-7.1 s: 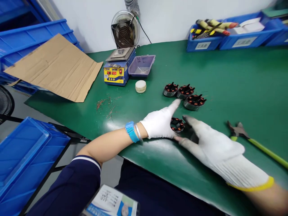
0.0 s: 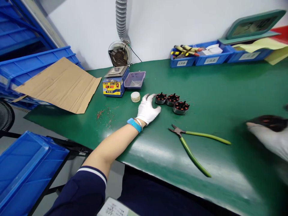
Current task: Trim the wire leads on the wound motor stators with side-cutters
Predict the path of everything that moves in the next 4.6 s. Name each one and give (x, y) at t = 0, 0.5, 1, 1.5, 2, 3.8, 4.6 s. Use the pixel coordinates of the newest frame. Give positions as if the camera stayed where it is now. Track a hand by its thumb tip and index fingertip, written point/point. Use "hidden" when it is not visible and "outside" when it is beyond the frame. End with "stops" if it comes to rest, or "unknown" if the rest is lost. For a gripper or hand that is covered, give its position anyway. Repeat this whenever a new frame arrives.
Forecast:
green-handled side-cutters: (183, 135) (209, 137) (224, 134) stops
black copper-wound stator: (161, 98) (161, 114) (166, 131) (166, 131) (168, 133) (173, 136) (179, 127)
left hand: (158, 107)/(155, 95) (167, 117)/(159, 114) (171, 140)/(165, 114) (168, 142)/(163, 109) (169, 141)/(167, 110) (177, 143)/(177, 138) (176, 145)/(173, 135)

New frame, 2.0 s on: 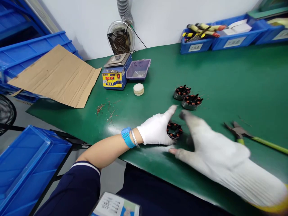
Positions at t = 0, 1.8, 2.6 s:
black copper-wound stator: (174, 131) (181, 135) (190, 127)
left hand: (175, 139)/(174, 105) (184, 142)/(184, 137) (185, 147)/(181, 134)
right hand: (176, 138)/(184, 114) (180, 135)/(193, 149) (198, 131)/(204, 139)

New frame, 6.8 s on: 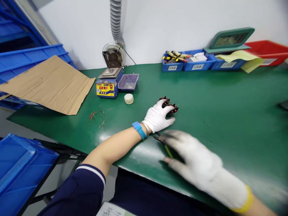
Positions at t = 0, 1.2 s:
green-handled side-cutters: (166, 146) (192, 157)
black copper-wound stator: (171, 110) (158, 127)
left hand: (173, 119)/(172, 109) (159, 134)/(159, 112)
right hand: (173, 148)/(171, 136) (160, 118)/(162, 122)

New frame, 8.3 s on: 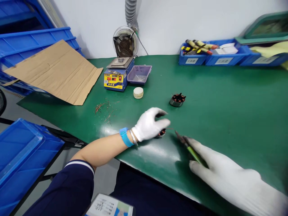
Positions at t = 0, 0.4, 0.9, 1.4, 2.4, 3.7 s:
black copper-wound stator: (160, 131) (154, 130) outside outside outside hidden
black copper-wound stator: (177, 100) (177, 100) (177, 100) (177, 100) (158, 81) (186, 136)
left hand: (167, 121)/(165, 117) (150, 100)/(147, 100) (160, 105)/(155, 103) (168, 99)/(154, 88) (164, 83)/(153, 78) (195, 145)/(185, 112)

